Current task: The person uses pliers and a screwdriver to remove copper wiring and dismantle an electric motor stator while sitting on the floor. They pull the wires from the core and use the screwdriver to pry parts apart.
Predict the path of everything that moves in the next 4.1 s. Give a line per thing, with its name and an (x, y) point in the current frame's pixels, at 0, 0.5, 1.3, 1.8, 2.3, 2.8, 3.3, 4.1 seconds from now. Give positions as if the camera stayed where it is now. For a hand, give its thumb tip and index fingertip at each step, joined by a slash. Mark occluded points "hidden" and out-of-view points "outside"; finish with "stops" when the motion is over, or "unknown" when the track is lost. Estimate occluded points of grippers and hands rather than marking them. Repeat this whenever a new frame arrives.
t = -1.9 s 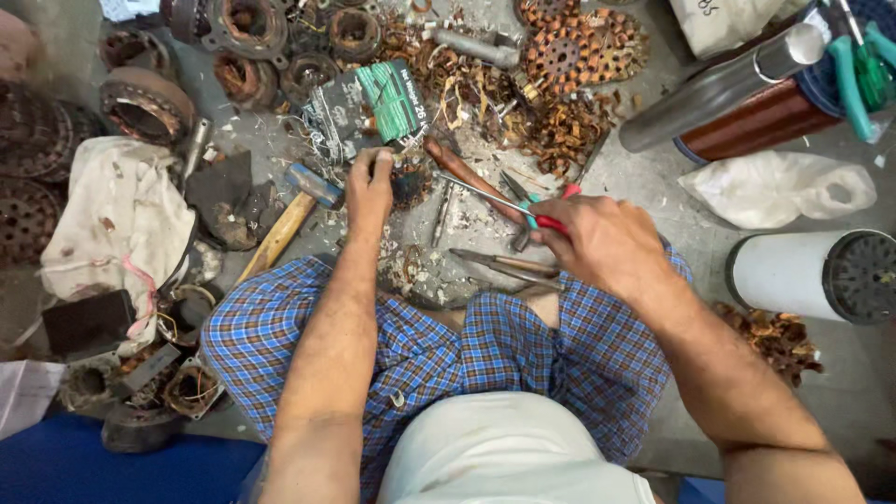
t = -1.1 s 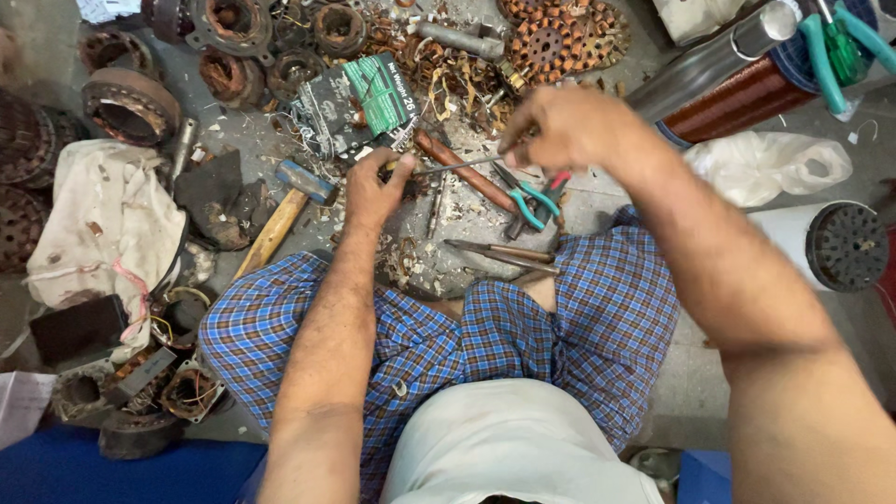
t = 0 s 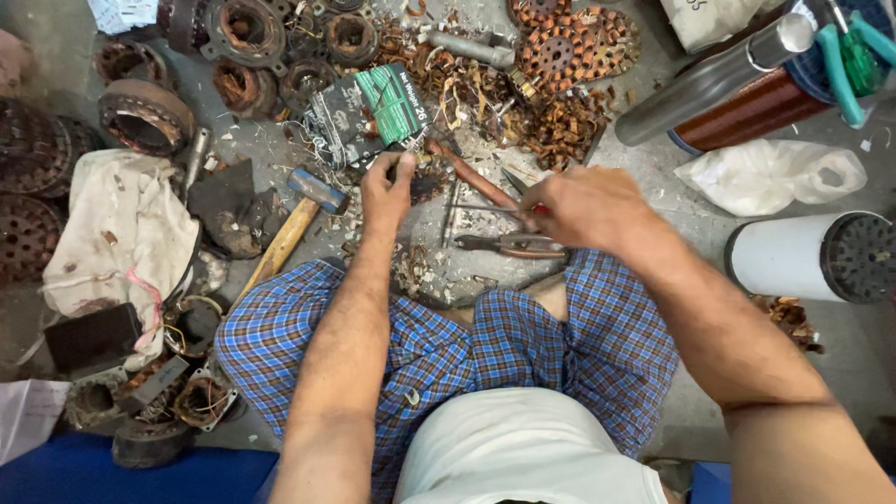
red-handled screwdriver: (511, 210) (506, 172) (499, 163) (461, 244) (502, 179) (501, 176) (464, 176) (500, 175)
left hand: (410, 157)/(408, 160) (421, 160)/(413, 163) (433, 172)/(422, 169) (414, 158)/(410, 161) (411, 157)/(413, 157) (424, 160)/(415, 162) (426, 164)/(415, 158) (404, 155)/(412, 155)
right hand: (533, 225)/(529, 214) (536, 186)/(535, 177) (505, 166)/(516, 166) (492, 243)/(496, 239) (536, 192)/(535, 187) (528, 185)/(530, 183) (494, 184)/(504, 191) (527, 189)/(533, 187)

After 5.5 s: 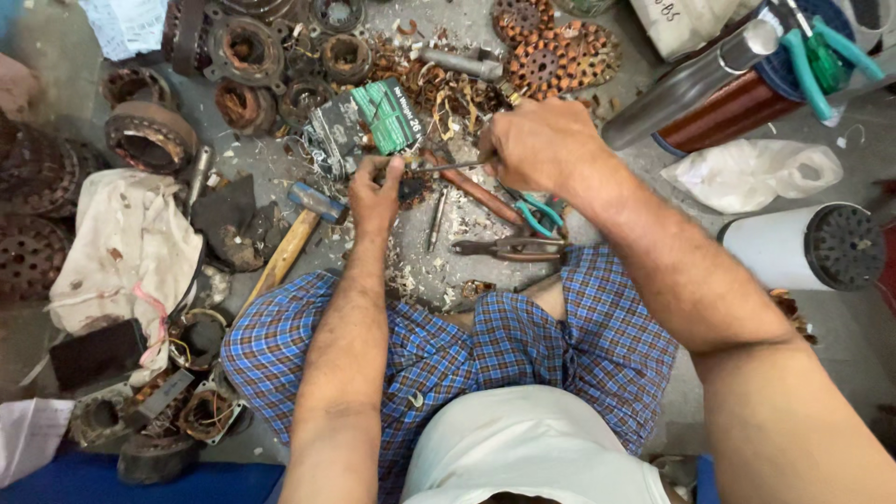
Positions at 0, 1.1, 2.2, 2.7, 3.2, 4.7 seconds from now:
red-handled screwdriver: (476, 164) (503, 176) (453, 160) (487, 213) (499, 181) (455, 187)
left hand: (399, 160)/(394, 163) (411, 160)/(404, 155) (412, 158)/(406, 160) (395, 155)/(397, 157) (415, 161)/(410, 159) (428, 172)/(421, 165)
right hand: (490, 168)/(497, 168) (530, 181)/(535, 184) (474, 156)/(478, 161) (502, 237)/(505, 228) (530, 182)/(540, 189) (482, 207)/(488, 209)

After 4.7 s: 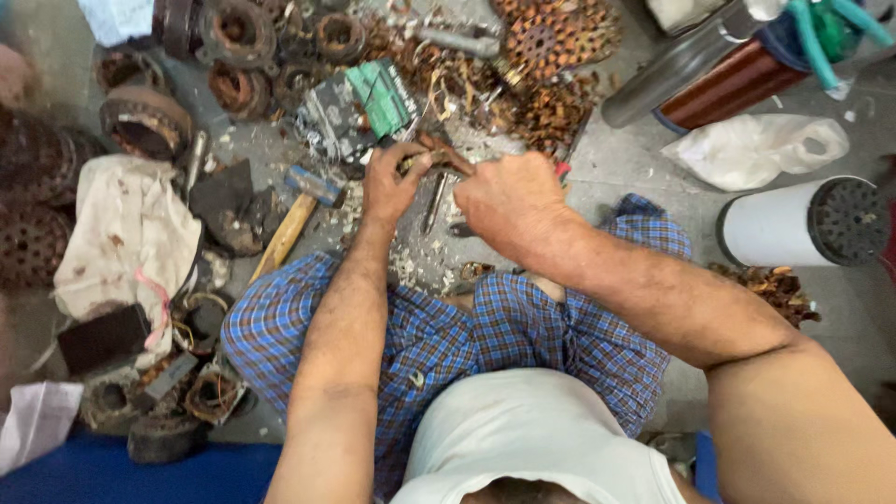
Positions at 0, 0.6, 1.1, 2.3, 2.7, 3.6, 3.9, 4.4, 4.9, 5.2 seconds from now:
red-handled screwdriver: (458, 179) (421, 139) (500, 187) (467, 132) (490, 207) (488, 144) (462, 148) (441, 239) (501, 157) (491, 140)
left hand: (430, 164)/(423, 156) (390, 139)/(390, 142) (391, 141)/(394, 137) (433, 147)/(422, 148) (400, 138)/(401, 133) (428, 146)/(421, 143) (423, 142)/(410, 137) (410, 137)/(406, 136) (420, 139)/(414, 142) (428, 146)/(422, 145)
right hand: (485, 201)/(492, 202) (451, 148)/(458, 149) (519, 207)/(515, 196) (491, 110)/(494, 111) (516, 224)/(511, 220) (513, 135)/(524, 136) (488, 132)/(491, 135) (477, 231)/(475, 232) (523, 161)/(535, 161) (521, 131)/(520, 130)

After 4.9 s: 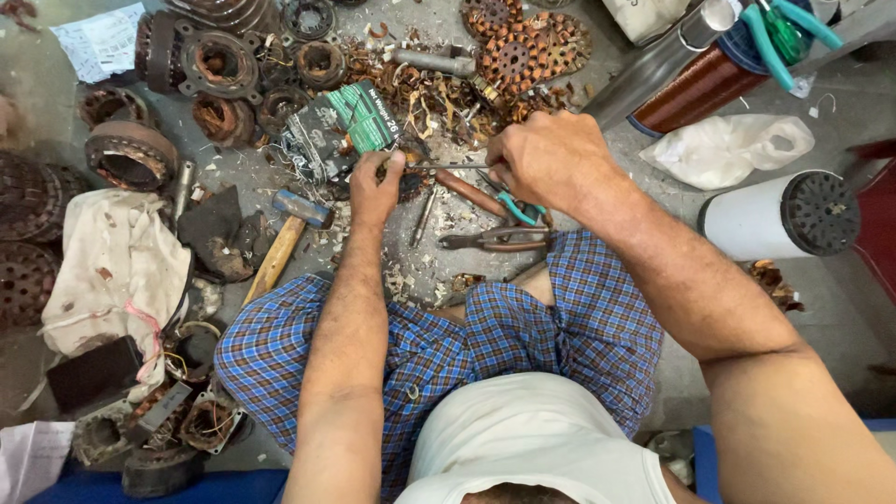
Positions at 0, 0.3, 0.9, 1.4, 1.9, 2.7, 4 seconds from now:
red-handled screwdriver: (479, 167) (468, 151) (414, 161) (495, 166) (469, 147) (500, 204) (414, 233)
right hand: (500, 168)/(512, 167) (496, 140)/(495, 140) (438, 174)/(445, 173) (523, 163)/(537, 172) (483, 132)/(495, 140) (512, 219)/(510, 211) (453, 223)/(458, 224)

